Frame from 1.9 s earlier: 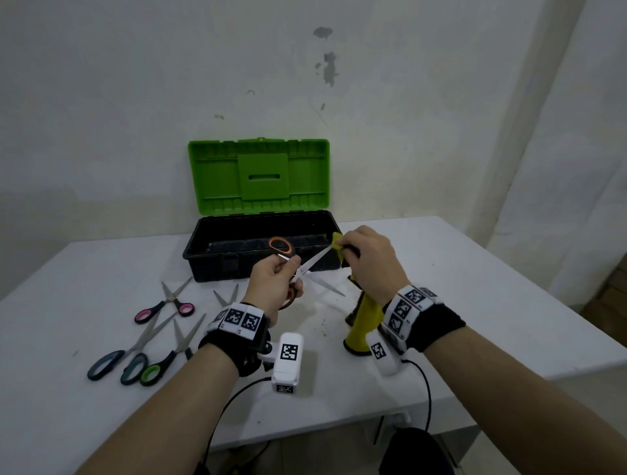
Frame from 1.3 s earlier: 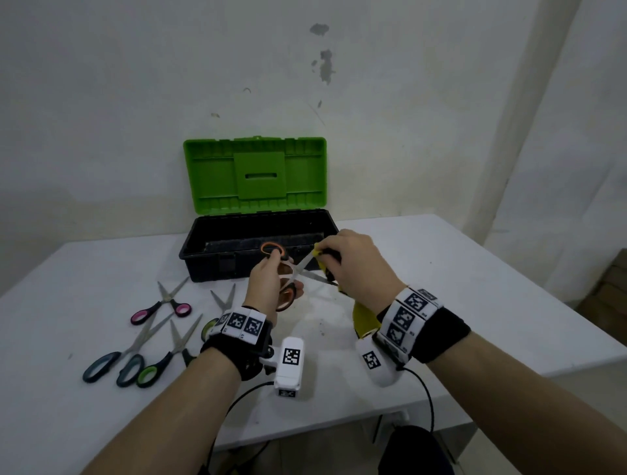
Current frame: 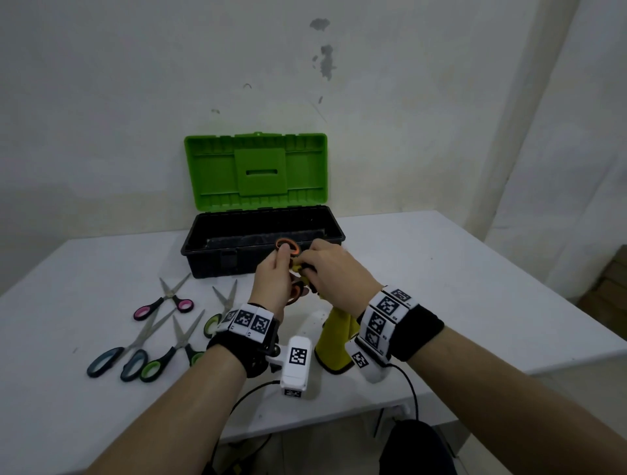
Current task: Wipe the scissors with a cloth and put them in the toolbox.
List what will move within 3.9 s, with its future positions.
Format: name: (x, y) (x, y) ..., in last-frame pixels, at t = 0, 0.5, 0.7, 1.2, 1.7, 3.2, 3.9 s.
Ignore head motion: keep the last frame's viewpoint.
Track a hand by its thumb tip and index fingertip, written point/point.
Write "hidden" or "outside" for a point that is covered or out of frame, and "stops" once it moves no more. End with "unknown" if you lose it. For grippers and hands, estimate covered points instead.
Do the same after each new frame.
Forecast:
orange-handled scissors: (295, 267) (293, 265) (293, 264) (291, 268) (291, 267) (287, 256) (310, 256)
yellow and black cloth: (336, 335) (339, 333) (341, 335) (338, 338) (341, 336) (359, 329) (372, 316)
left hand: (284, 245)/(302, 256) (281, 244)/(299, 255) (276, 239)/(295, 252) (271, 241)/(290, 255) (273, 244)/(292, 252) (257, 237)/(275, 250) (283, 244)/(302, 251)
right hand: (304, 266)/(296, 266) (303, 265)/(295, 263) (309, 266)/(302, 265) (300, 272)/(295, 271) (302, 270)/(296, 270) (345, 265)/(340, 267) (349, 274)/(354, 265)

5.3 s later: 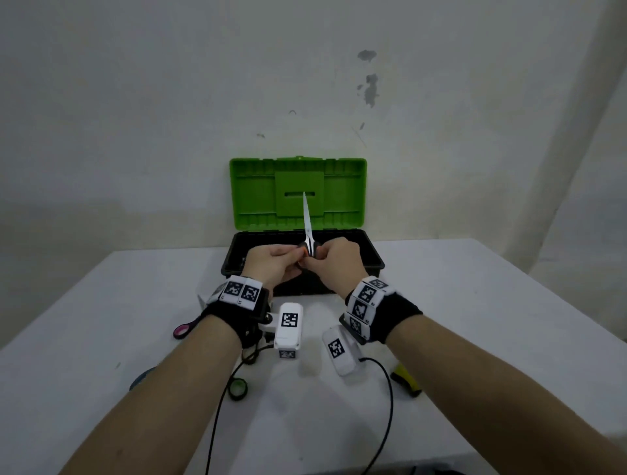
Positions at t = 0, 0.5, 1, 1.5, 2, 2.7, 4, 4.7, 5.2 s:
orange-handled scissors: (310, 240) (284, 245) hidden hidden hidden hidden hidden hidden hidden
yellow and black cloth: (406, 380) (406, 380) (406, 380) (406, 380) (406, 380) (366, 318) (369, 353) (386, 356) (383, 351)
black and yellow-green scissors: (264, 328) (264, 328) (264, 328) (264, 328) (264, 328) (289, 306) (327, 310) (341, 305) (345, 301)
left hand: (302, 252)/(302, 250) (223, 251)/(223, 258) (224, 257)/(231, 265) (242, 281)/(233, 279) (256, 344)/(247, 345) (280, 311)/(281, 317) (332, 318)/(324, 323) (350, 308)/(340, 319) (354, 311)/(341, 320)
right hand: (302, 259)/(318, 269) (283, 247)/(295, 249) (272, 263)/(280, 266) (294, 252)/(301, 262) (378, 317)/(390, 314) (371, 284)/(360, 281) (358, 314)/(354, 304) (345, 309)/(345, 298) (361, 302)/(348, 295)

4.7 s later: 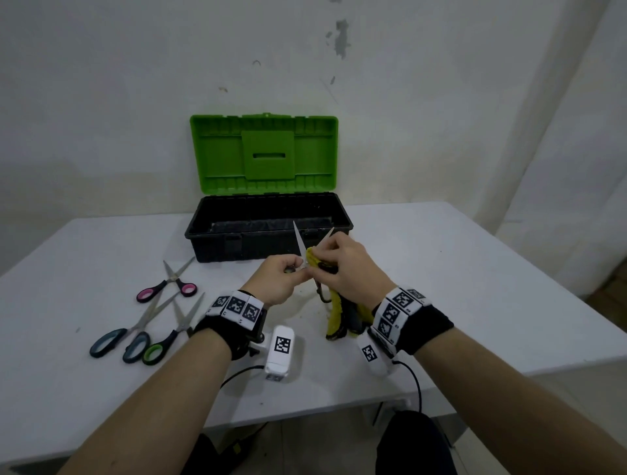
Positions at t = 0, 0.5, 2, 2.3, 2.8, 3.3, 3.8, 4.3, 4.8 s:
yellow and black cloth: (344, 308) (341, 303) (352, 285) (353, 288) (360, 291) (356, 308) (357, 308) (364, 286) (350, 300)
black and yellow-green scissors: (306, 263) (308, 259) (310, 263) (310, 268) (308, 266) (310, 266) (310, 264) (310, 262) (315, 252)
left hand: (313, 265)/(304, 277) (317, 268)/(304, 277) (317, 272)/(302, 279) (317, 275)/(297, 282) (315, 273)/(300, 281) (318, 275)/(304, 283) (314, 272)/(300, 279) (313, 270)/(304, 271) (308, 256)/(306, 253)
right hand: (307, 266)/(308, 256) (324, 259)/(312, 253) (337, 240)/(332, 234) (348, 234)/(345, 235) (343, 237)/(338, 233) (326, 251)/(321, 248) (328, 264)/(319, 256) (347, 226)/(344, 226) (323, 247)/(321, 246)

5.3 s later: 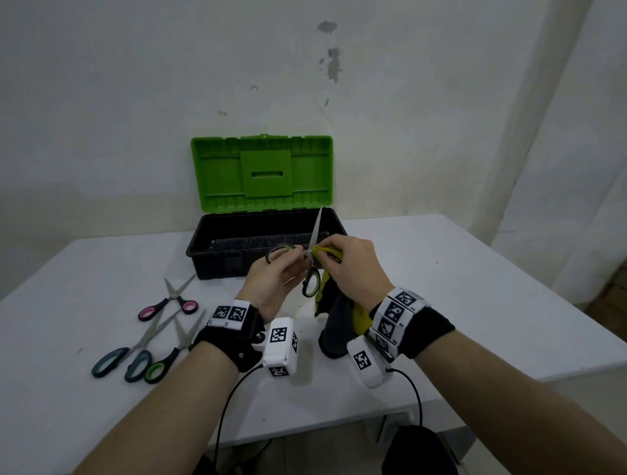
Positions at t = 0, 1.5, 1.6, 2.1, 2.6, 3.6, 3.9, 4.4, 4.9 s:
yellow and black cloth: (339, 311) (342, 297) (344, 294) (343, 301) (349, 309) (352, 298) (351, 303) (343, 314) (324, 311)
black and yellow-green scissors: (309, 254) (302, 264) (302, 263) (304, 265) (304, 258) (308, 265) (308, 266) (298, 268) (290, 269)
left hand: (299, 249)/(303, 251) (300, 251)/(300, 263) (299, 250)/(299, 262) (303, 251)/(305, 264) (309, 256)/(310, 266) (303, 253)/(306, 265) (303, 255)/(304, 267) (279, 246)/(301, 259) (276, 245)/(297, 255)
right hand: (318, 250)/(317, 249) (337, 244)/(331, 243) (337, 244)/(332, 242) (326, 256)/(319, 254) (321, 255)/(315, 253) (337, 243)/(333, 245) (323, 251)/(318, 250) (308, 260)/(303, 256) (294, 270)/(289, 264)

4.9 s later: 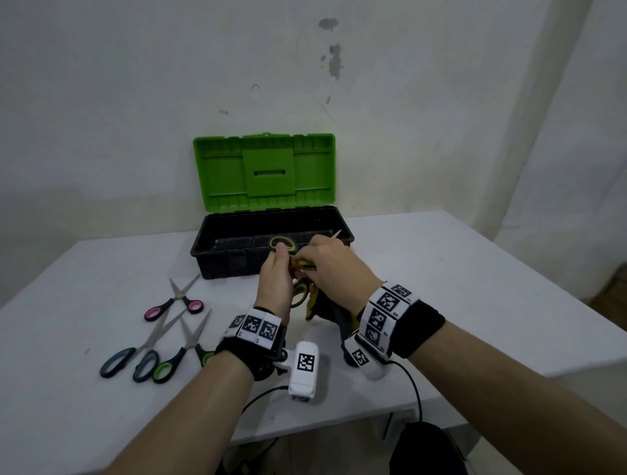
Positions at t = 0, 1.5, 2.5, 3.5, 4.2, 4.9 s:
yellow and black cloth: (330, 309) (345, 319) (339, 318) (343, 307) (362, 295) (354, 313)
black and yellow-green scissors: (296, 267) (298, 271) (299, 269) (306, 272) (303, 264) (312, 275)
left hand: (281, 243)/(302, 254) (279, 247)/(298, 260) (285, 245)/(303, 258) (284, 249)/(302, 264) (294, 261)/(301, 264) (310, 276)/(310, 279)
right hand: (299, 268)/(294, 262) (311, 279)/(299, 275) (311, 282)/(300, 276) (326, 256)/(320, 252) (350, 254)/(346, 239) (326, 275)/(317, 263)

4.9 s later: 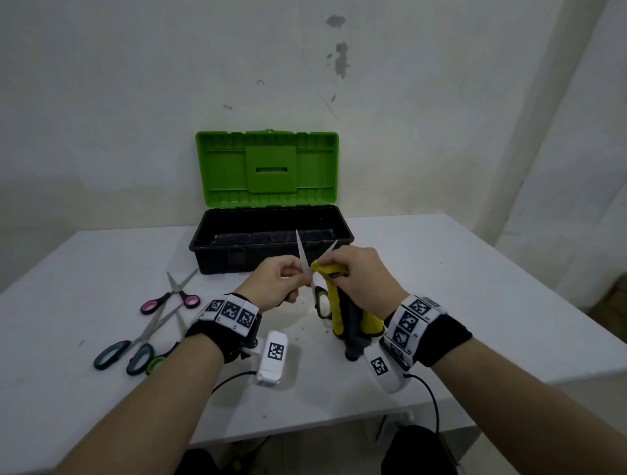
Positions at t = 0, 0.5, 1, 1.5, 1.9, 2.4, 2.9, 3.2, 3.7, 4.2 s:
yellow and black cloth: (351, 313) (355, 303) (354, 307) (350, 311) (350, 310) (350, 306) (361, 302) (361, 301) (367, 298) (370, 303)
black and yellow-green scissors: (311, 274) (310, 268) (318, 269) (320, 269) (320, 267) (322, 267) (323, 269) stops
left hand: (308, 275)/(308, 278) (311, 270)/(309, 275) (318, 272)/(315, 275) (319, 270)/(318, 273) (320, 268)/(319, 272) (322, 268)/(319, 273) (324, 271)/(320, 276) (322, 274)/(319, 279) stops
right hand: (324, 275)/(316, 262) (336, 250)/(332, 244) (327, 252)/(330, 255) (328, 264)/(329, 247) (334, 259)/(331, 251) (342, 250)/(338, 243) (351, 251)/(345, 244) (351, 250)/(344, 247) (356, 250)/(348, 241) (352, 257)/(343, 249)

